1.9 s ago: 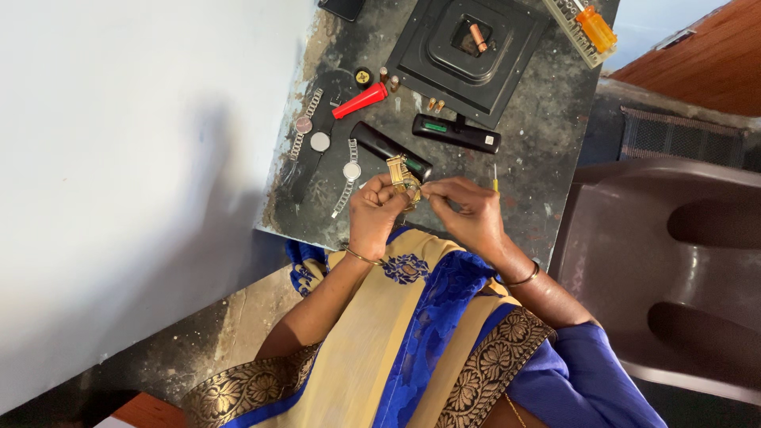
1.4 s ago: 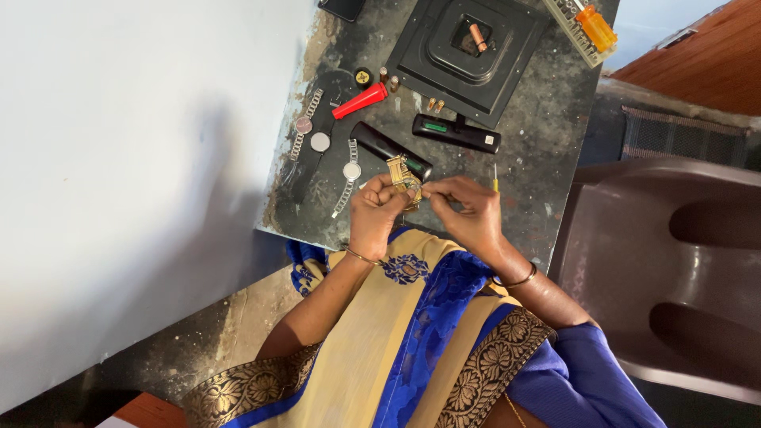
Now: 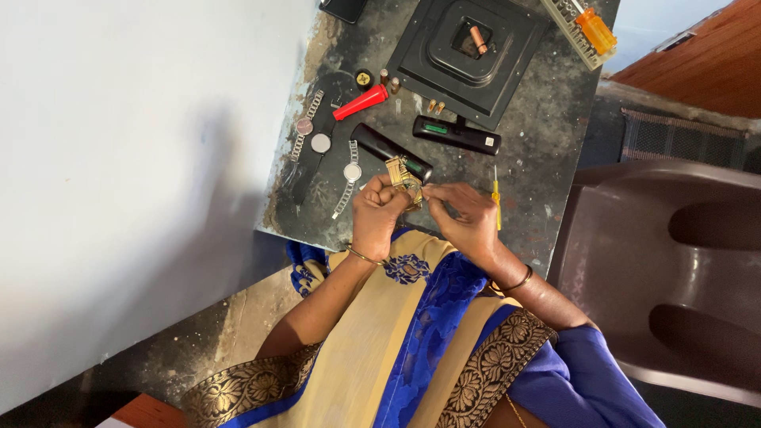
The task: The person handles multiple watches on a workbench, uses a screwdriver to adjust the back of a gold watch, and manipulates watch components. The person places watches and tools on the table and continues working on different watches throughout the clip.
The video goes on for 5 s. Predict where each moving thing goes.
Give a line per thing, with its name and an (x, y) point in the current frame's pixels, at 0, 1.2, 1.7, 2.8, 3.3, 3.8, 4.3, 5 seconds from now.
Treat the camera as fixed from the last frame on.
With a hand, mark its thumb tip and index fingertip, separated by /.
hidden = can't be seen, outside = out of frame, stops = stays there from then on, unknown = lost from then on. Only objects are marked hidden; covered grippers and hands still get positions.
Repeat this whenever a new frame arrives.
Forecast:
right hand: (431, 199)/(428, 189) (431, 203)/(425, 194) (432, 202)/(428, 192) (433, 201)/(429, 191) (433, 202)/(429, 191) (433, 202)/(428, 191) (436, 201)/(429, 192) (444, 181)/(439, 174)

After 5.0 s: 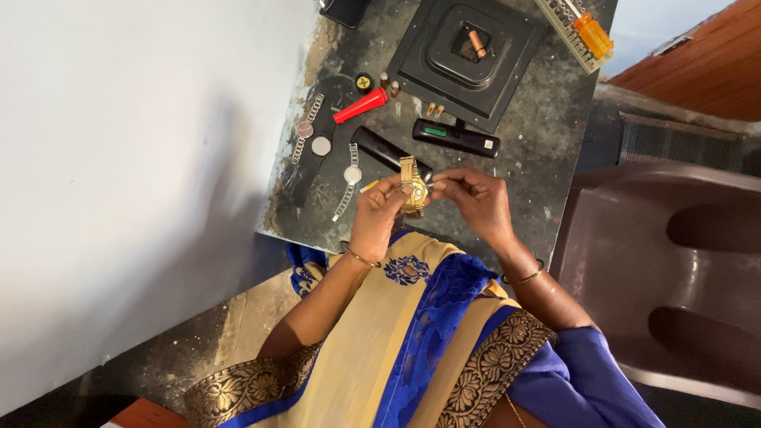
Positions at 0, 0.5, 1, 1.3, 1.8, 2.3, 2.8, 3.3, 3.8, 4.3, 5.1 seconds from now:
yellow screwdriver: (495, 172) (495, 172) (495, 172) (495, 172) (495, 172) (495, 172) (495, 172) (495, 172) (495, 172) (495, 172) (568, 189)
small metal watch stem: (429, 184) hidden hidden hidden hidden hidden hidden hidden hidden (438, 187) (447, 200)
left hand: (408, 188)/(417, 180) (416, 207)/(421, 172) (416, 203)/(415, 168) (416, 203)/(415, 168) (418, 201)/(413, 167) (417, 200)/(412, 167) (414, 198)/(413, 166) (416, 197)/(408, 166) (416, 195)/(406, 165) (415, 196)/(404, 177) (426, 202)/(413, 184)
right hand: (443, 183)/(438, 176) (434, 192)/(429, 185) (434, 194)/(431, 186) (433, 197)/(431, 187) (434, 196)/(431, 186) (435, 198)/(432, 186) (433, 197)/(431, 187) (431, 196)/(433, 186) (433, 206)/(427, 190) (444, 182)/(446, 180) (493, 196)/(495, 188)

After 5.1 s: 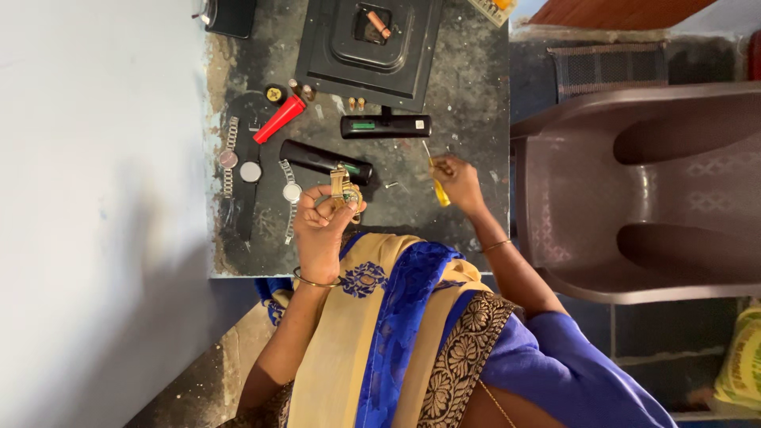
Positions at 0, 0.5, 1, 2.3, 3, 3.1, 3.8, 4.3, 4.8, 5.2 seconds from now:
gold watch: (346, 191) (334, 176) (333, 172) (337, 167) (336, 167) (335, 167) (335, 167) (339, 168) (332, 170) (327, 169)
yellow screwdriver: (436, 178) hidden hidden hidden hidden hidden hidden hidden hidden (224, 373)
left hand: (353, 203)/(336, 189) (342, 190)/(322, 173) (342, 188)/(318, 170) (345, 182)/(327, 165) (345, 180)/(326, 165) (344, 182)/(326, 165) (344, 182)/(325, 166) (349, 182)/(346, 166) (348, 184)/(340, 162) (340, 180)/(330, 155)
right hand: (431, 169)/(432, 160) (429, 185)/(415, 166) (403, 164)/(387, 154) (391, 173)/(384, 157) (387, 171)/(383, 160) (390, 169)/(383, 158) (392, 171)/(386, 159) (391, 168)/(384, 157) (423, 133)/(406, 134) (385, 146)/(377, 149)

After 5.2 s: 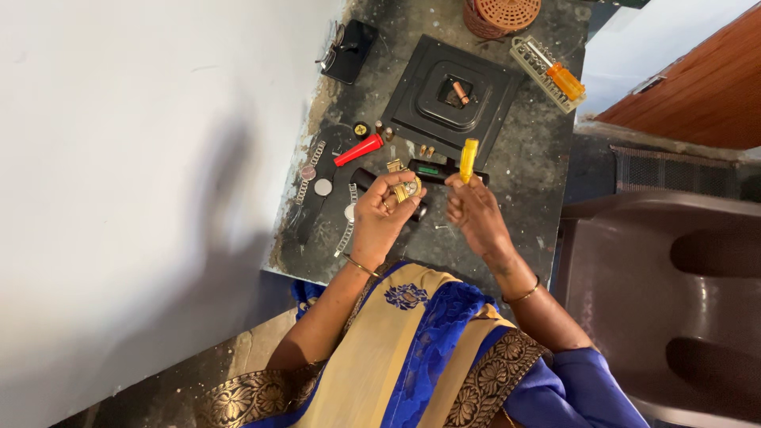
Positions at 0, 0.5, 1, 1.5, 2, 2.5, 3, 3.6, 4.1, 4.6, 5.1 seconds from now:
yellow screwdriver: (467, 163) (491, 180) (476, 199) (475, 202) (475, 203) (475, 203) (474, 205) (479, 202) (487, 193) (479, 183) (475, 190)
left hand: (415, 199)/(412, 177) (407, 195)/(407, 182) (408, 197)/(396, 182) (408, 194)/(394, 182) (409, 194)/(395, 181) (408, 194)/(396, 181) (408, 196)/(394, 182) (409, 195)/(396, 181) (412, 196)/(405, 174) stops
right hand: (458, 183)/(450, 185) (473, 187)/(470, 174) (451, 203)/(457, 186) (450, 205)/(454, 190) (451, 206)/(454, 190) (451, 206)/(455, 191) (448, 208)/(453, 191) (456, 204)/(460, 188) (454, 193)/(468, 179) (448, 190)/(459, 173) (442, 196)/(453, 179)

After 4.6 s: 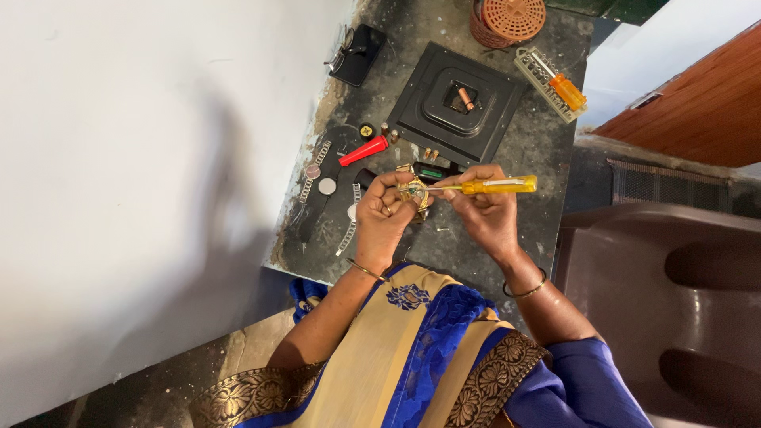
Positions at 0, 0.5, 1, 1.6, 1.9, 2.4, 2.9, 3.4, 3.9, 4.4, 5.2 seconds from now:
yellow screwdriver: (483, 187) (479, 193) (477, 193) (472, 202) (474, 196) (479, 194) (480, 195) (478, 194) (480, 192) (479, 187) (478, 195)
right hand: (452, 192)/(464, 176) (446, 198)/(458, 182) (443, 199)/(455, 182) (439, 205)/(449, 191) (444, 204)/(450, 189) (447, 199)/(458, 184) stops

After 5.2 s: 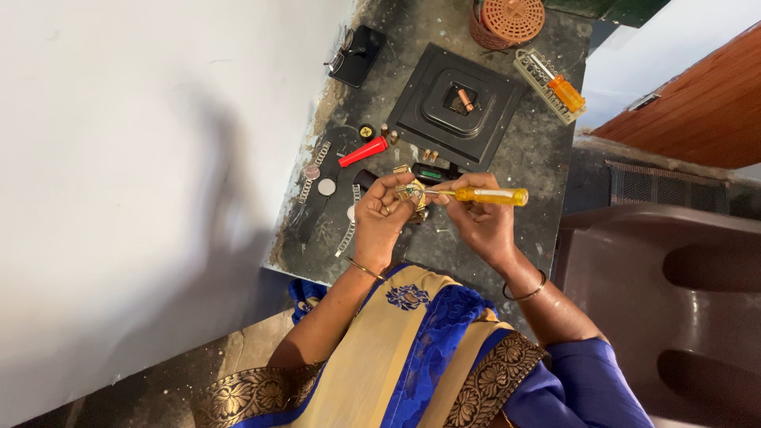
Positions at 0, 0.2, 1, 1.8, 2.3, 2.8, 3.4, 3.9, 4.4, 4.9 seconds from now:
yellow screwdriver: (478, 195) (476, 201) (477, 201) (474, 205) (471, 216) (471, 216) (475, 211) (477, 197) stops
right hand: (446, 198)/(457, 182) (443, 200)/(455, 187) (443, 201)/(456, 187) (442, 206)/(454, 192) (438, 206)/(455, 197) (440, 207)/(456, 200) (442, 208)/(457, 198) (447, 202)/(458, 186) (443, 208)/(454, 193) (445, 205)/(454, 193)

